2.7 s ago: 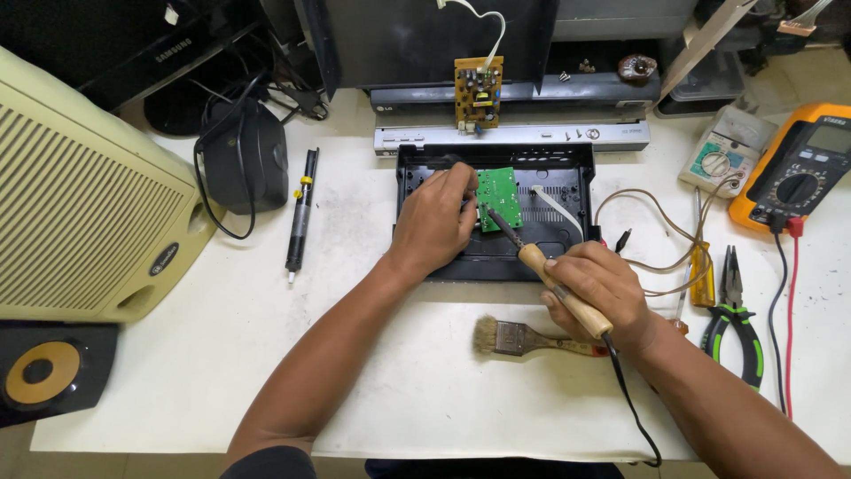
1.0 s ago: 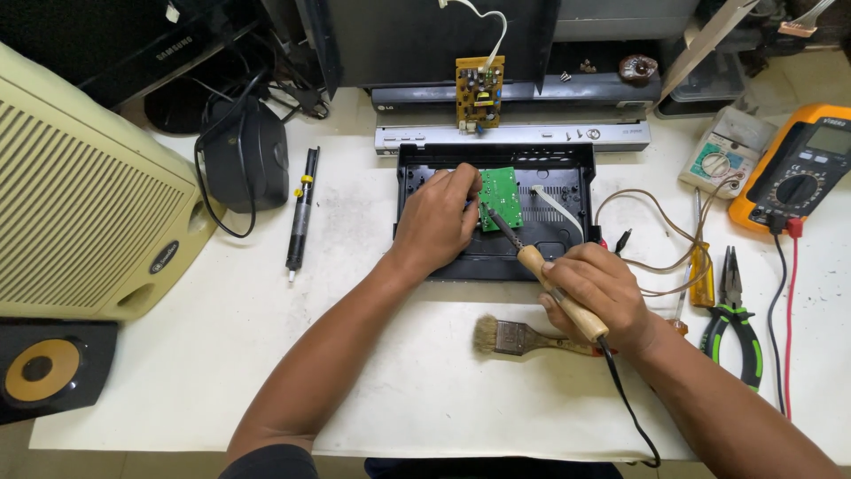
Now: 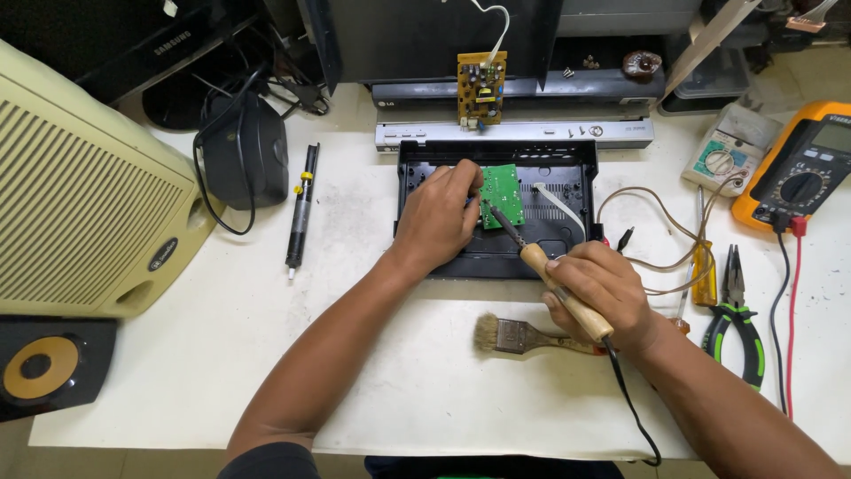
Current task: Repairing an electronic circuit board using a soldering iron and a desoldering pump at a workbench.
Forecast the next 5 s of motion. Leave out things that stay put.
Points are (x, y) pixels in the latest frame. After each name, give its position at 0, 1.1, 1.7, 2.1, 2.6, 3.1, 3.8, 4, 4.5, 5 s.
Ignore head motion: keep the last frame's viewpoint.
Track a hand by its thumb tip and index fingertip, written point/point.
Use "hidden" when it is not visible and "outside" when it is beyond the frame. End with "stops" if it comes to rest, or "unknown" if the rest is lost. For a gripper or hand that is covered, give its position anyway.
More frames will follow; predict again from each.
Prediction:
wooden-handled soldering iron: (540, 262) (551, 262) (562, 257) (570, 257) (580, 256) (588, 267) (573, 269) (563, 267) (557, 266) (552, 266)
blue and yellow solder wire spool: hidden hidden hidden (464, 198) (469, 197) (491, 202) (485, 210) stops
left hand: (474, 197)/(477, 187) (473, 194)/(477, 179) (473, 191)/(477, 180) (472, 191)/(475, 178) (477, 191)/(483, 175) (501, 202)/(506, 181) (488, 205)/(495, 189) (483, 202)/(490, 189) (476, 205)/(484, 194) (480, 209)/(485, 197)
right hand: (549, 287)/(547, 270) (557, 288)/(560, 270) (567, 279)/(572, 259) (573, 279)/(579, 259) (583, 276)/(589, 258) (591, 284)/(594, 265) (580, 292)/(583, 269) (568, 290)/(570, 269) (564, 289)/(565, 267) (559, 288)/(560, 268)

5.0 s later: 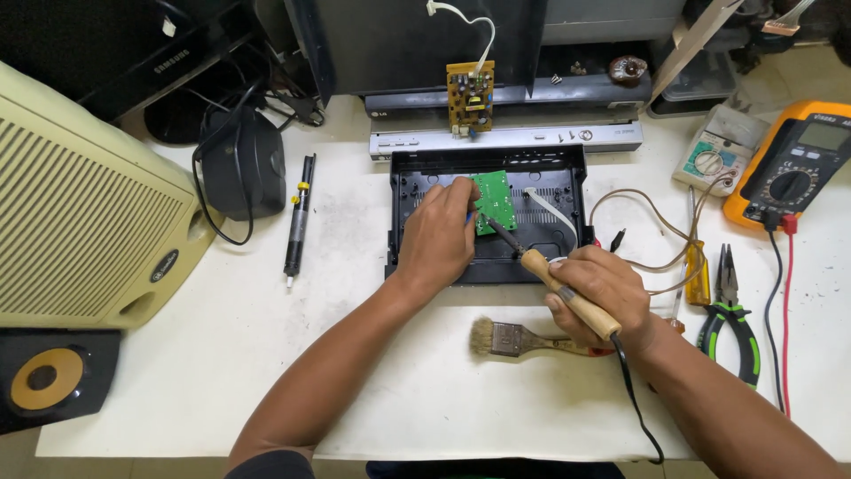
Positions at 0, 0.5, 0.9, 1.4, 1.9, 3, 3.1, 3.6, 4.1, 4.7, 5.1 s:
blue and yellow solder wire spool: (471, 216) (470, 215) (470, 216) (471, 216) (472, 216) (452, 210) (446, 211) (431, 189) (446, 191) hidden hidden
left hand: (472, 215)/(476, 202) (473, 215)/(476, 202) (473, 215)/(476, 202) (474, 213)/(476, 202) (474, 214)/(477, 203) (473, 199)/(459, 187) (463, 201)/(450, 192) (438, 170)/(445, 179) (439, 171)/(439, 182) (432, 159)/(436, 173) (451, 202)/(455, 201)
right hand: (550, 291)/(550, 271) (551, 293)/(549, 273) (548, 293)/(548, 273) (550, 294)/(551, 274) (551, 294)/(551, 274) (562, 290)/(569, 268) stops

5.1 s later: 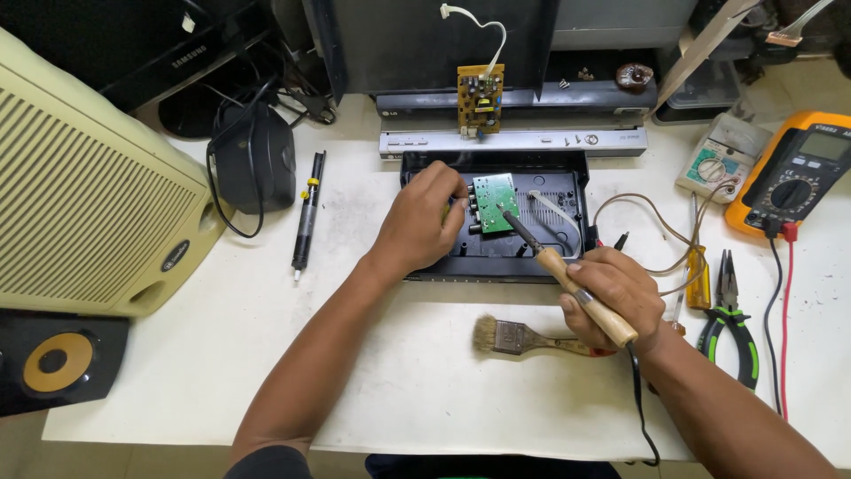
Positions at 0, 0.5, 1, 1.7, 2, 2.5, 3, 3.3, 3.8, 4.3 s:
left hand: (459, 201)/(463, 199) (466, 216)/(474, 214) (465, 217)/(478, 197) (466, 214)/(481, 198) (467, 214)/(482, 196) stops
right hand: (562, 292)/(569, 272) (559, 290)/(564, 271) (556, 292)/(559, 273) (551, 299)/(554, 280) stops

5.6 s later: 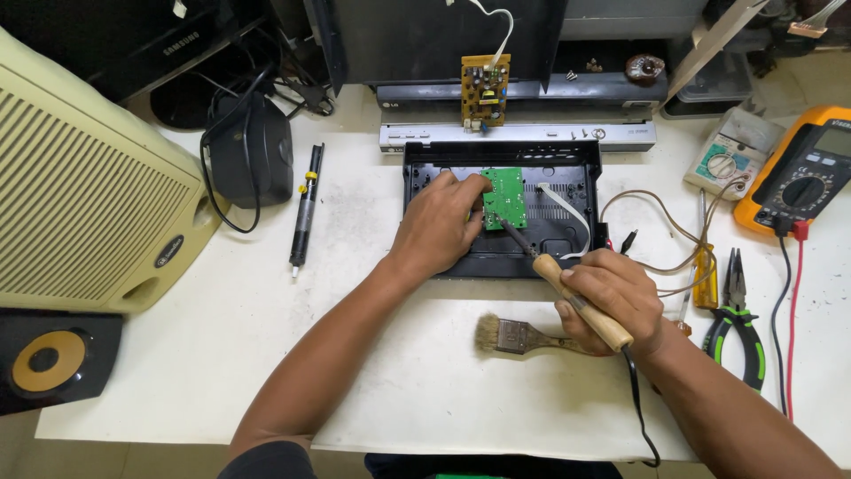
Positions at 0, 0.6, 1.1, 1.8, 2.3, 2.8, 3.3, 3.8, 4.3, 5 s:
wooden-handled soldering iron: (555, 274) (558, 272) (551, 268) (545, 266) (545, 266) (545, 266) (546, 265) (546, 266) (553, 267) (607, 243)
blue and yellow solder wire spool: hidden (462, 210) (461, 211) hidden hidden hidden hidden hidden hidden (508, 260)
left hand: (473, 213)/(487, 192) (469, 209)/(483, 187) (465, 208)/(479, 185) (466, 209)/(481, 185) (466, 208)/(481, 185) (467, 208)/(481, 185) (467, 208)/(480, 185) (469, 207)/(483, 185) (470, 203)/(482, 184) (524, 255)/(520, 252)
right hand: (558, 299)/(562, 278) (561, 296)/(566, 277) (555, 291)/(560, 274) (552, 288)/(555, 271) (553, 288)/(557, 271) (551, 289)/(555, 270) (552, 289)/(556, 272) (552, 290)/(555, 271) (557, 292)/(562, 273) (585, 287)/(589, 275)

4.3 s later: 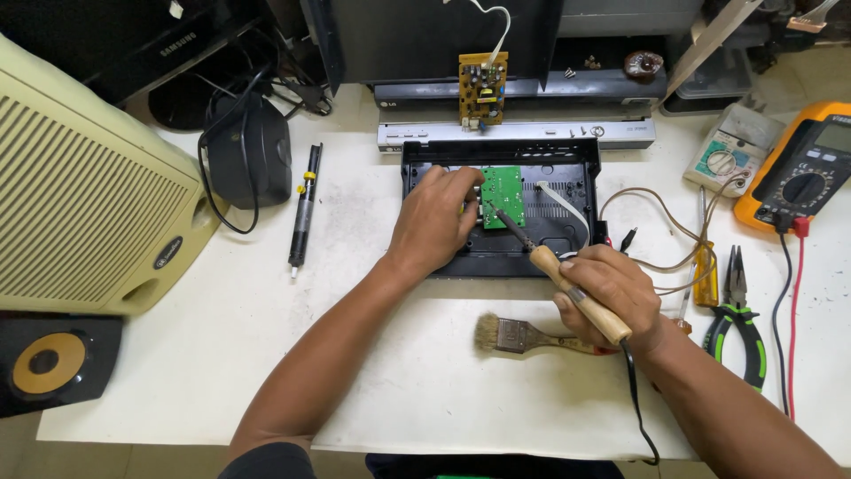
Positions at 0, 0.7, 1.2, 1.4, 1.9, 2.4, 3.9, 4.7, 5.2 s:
wooden-handled soldering iron: (552, 266) (606, 241) (579, 256) (584, 258) (598, 251) (566, 255) (546, 266) stops
blue and yellow solder wire spool: hidden (507, 259) (527, 279) (525, 283) (504, 253) hidden hidden hidden hidden
left hand: (469, 202)/(481, 183) (523, 254)/(519, 251) (550, 286)/(546, 260) (532, 297)/(551, 272) (541, 263)/(539, 255) (461, 203)/(465, 204) (465, 210)/(469, 208) stops
right hand: (556, 291)/(561, 272) (584, 285)/(588, 274) (558, 289)/(566, 292) (560, 289)/(568, 295) (568, 284)/(580, 283) (564, 286)/(577, 258) (552, 286)/(557, 271) stops

